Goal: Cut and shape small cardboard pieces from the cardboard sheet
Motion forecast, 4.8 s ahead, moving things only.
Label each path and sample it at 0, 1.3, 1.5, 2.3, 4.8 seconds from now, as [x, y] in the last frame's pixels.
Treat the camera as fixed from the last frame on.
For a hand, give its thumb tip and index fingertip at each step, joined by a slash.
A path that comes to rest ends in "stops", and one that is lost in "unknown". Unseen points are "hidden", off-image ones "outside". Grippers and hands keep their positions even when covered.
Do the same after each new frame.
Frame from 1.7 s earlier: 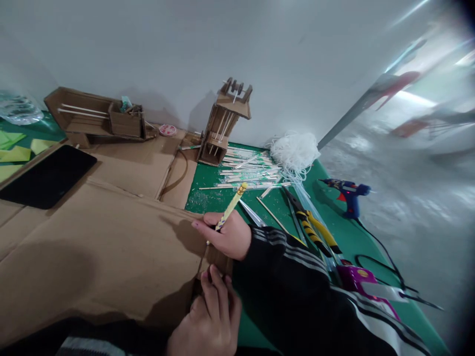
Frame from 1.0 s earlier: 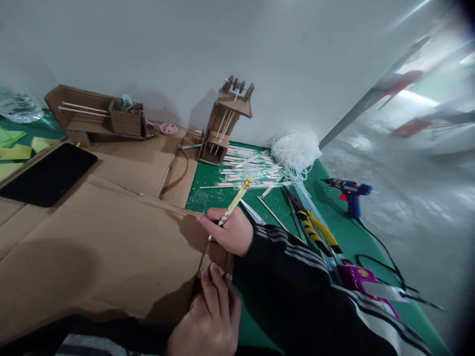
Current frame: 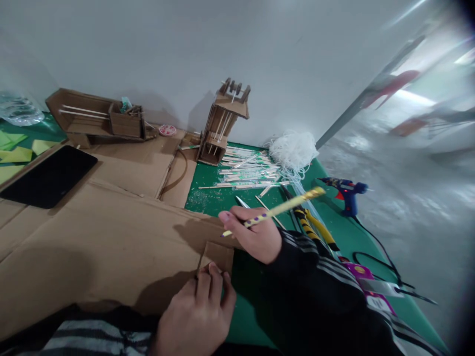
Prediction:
yellow patterned pencil: [275, 211] [316, 303] [303, 311] [252, 276] [252, 276]
red and yellow handled scissors: [245, 205] [245, 205] [245, 205] [273, 234] hidden
large notched cardboard sheet: [111, 257] [140, 265] [143, 256] [148, 236] [143, 231]
small cardboard template piece: [216, 260] [202, 279] stops
left hand: [218, 291]/[223, 276] [208, 219]/[196, 221] [203, 201]/[192, 204] [199, 181]/[184, 187] [209, 192]/[190, 195]
right hand: [221, 214]/[235, 234] [291, 277]/[279, 266] [286, 295]/[267, 286] [290, 258]/[287, 245] unknown

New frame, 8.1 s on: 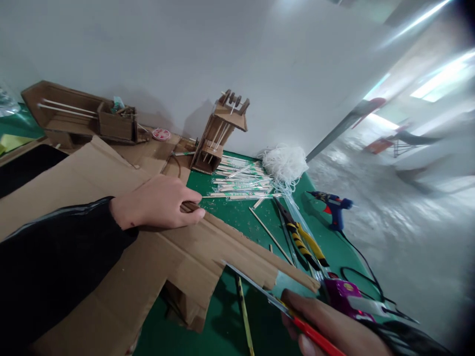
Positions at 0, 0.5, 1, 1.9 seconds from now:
red and yellow handled scissors: hidden hidden [323, 310] [341, 291]
large notched cardboard sheet: [130, 255] [133, 250] [147, 258] [145, 258]
left hand: [202, 210]/[180, 212] [206, 200]/[184, 201] [222, 208]/[201, 209] [210, 198]/[188, 200]

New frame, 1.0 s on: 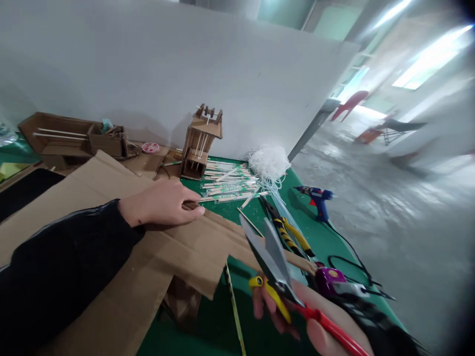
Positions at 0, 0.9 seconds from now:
red and yellow handled scissors: [284, 287] [306, 271]
left hand: [202, 209]/[183, 212] [192, 201]/[173, 205]
right hand: [312, 326]/[273, 319] [265, 265]/[272, 264]

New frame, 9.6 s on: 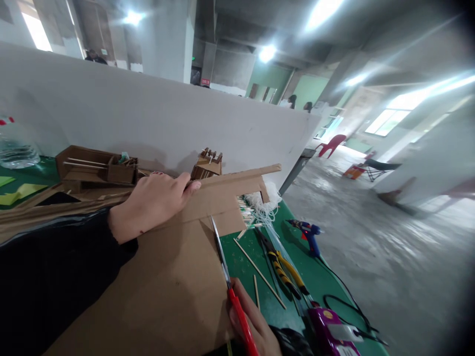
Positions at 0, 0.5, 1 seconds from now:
large notched cardboard sheet: [156, 272] [159, 275] [162, 281]

